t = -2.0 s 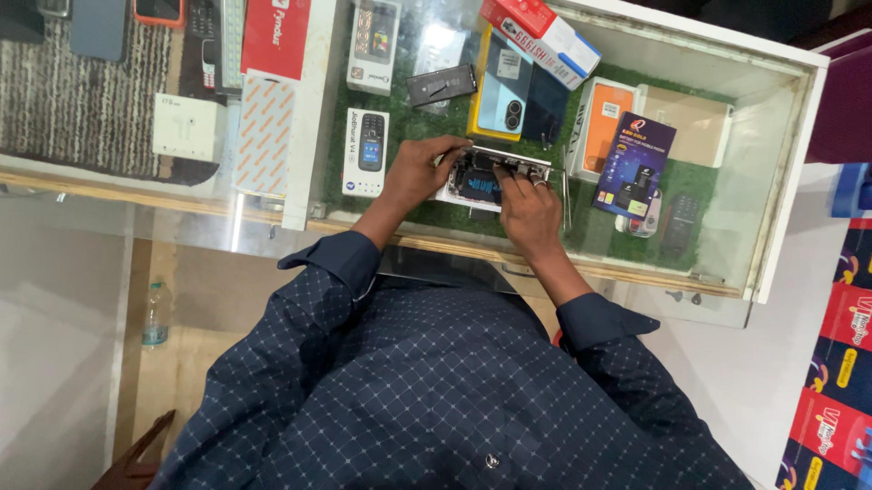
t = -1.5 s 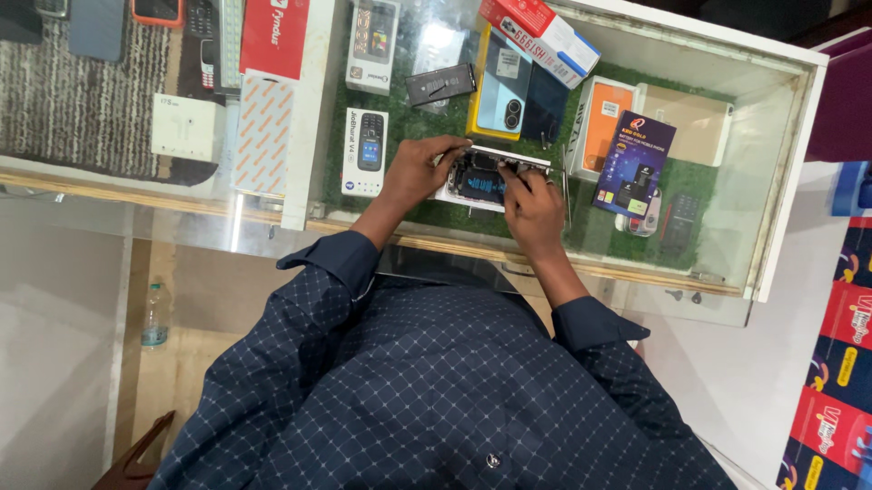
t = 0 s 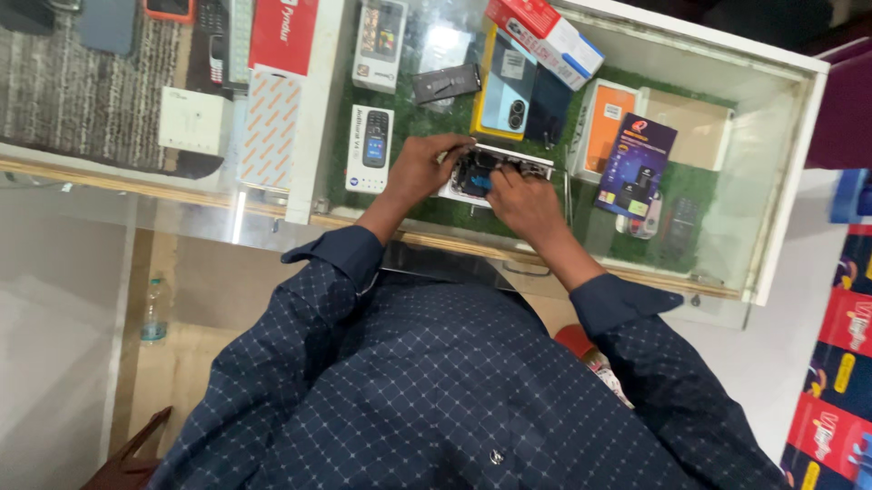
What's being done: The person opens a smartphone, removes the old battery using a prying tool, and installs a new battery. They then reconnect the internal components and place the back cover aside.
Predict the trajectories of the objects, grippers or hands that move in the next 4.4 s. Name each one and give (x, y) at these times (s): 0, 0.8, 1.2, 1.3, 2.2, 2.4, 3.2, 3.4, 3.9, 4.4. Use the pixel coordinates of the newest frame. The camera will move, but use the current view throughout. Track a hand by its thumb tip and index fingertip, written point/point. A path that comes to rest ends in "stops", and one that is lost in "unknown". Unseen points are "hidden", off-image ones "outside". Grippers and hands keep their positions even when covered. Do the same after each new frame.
right hand: (491, 185)/(496, 176) (501, 182)/(497, 165) (499, 180)/(496, 162) (496, 179)/(492, 160) (482, 176)/(475, 159) (483, 178)/(472, 159) (475, 169)/(481, 156) (473, 164)/(478, 154) (475, 163)/(481, 157) (480, 162)/(483, 155)

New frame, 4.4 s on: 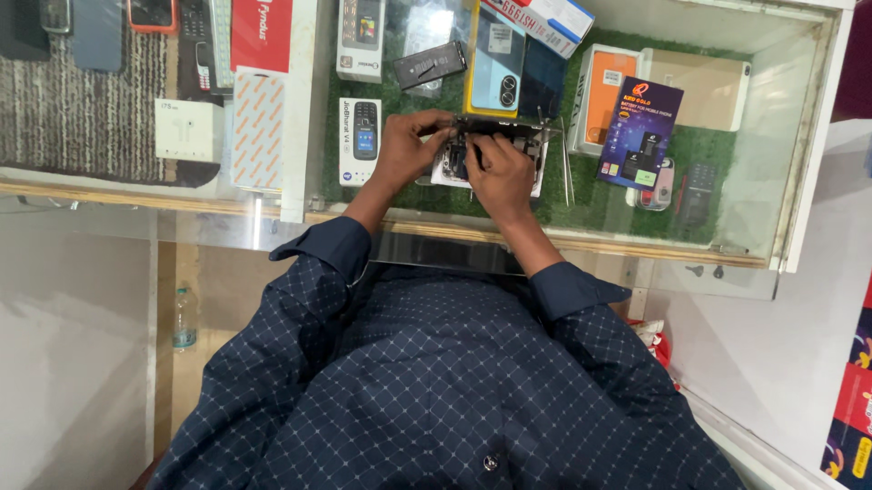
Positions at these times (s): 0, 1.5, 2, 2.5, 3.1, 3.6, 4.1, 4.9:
left hand: (458, 126)/(460, 110) (439, 139)/(444, 135) (434, 143)/(446, 136) (433, 140)/(443, 137) (426, 151)/(444, 140) (429, 149)/(444, 143) (428, 149)/(443, 143) (429, 139)/(435, 140)
right hand: (466, 139)/(469, 131) (462, 147)/(463, 140) (460, 152)/(461, 145) (466, 167)/(455, 147) (469, 167)/(456, 145) (470, 166)/(458, 145) (471, 167)/(457, 149) (463, 174)/(456, 150)

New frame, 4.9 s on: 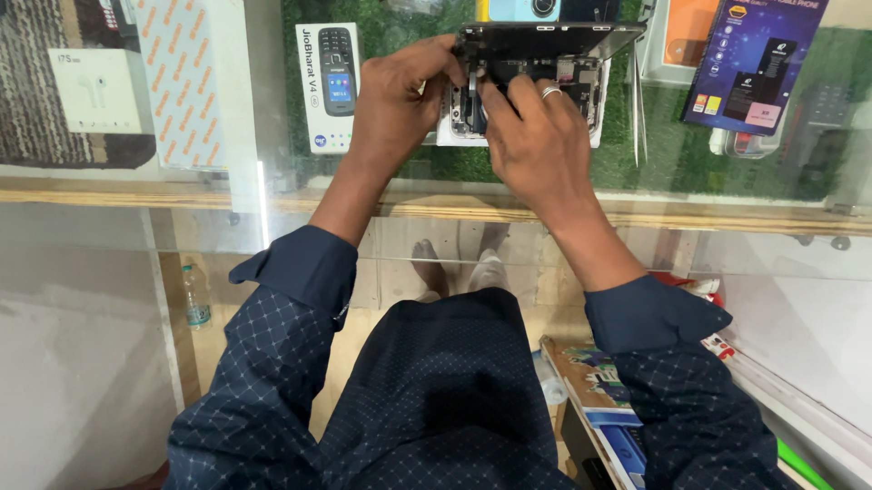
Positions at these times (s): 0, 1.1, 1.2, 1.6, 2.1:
right hand: (495, 123)/(484, 84) (496, 106)/(486, 76) stops

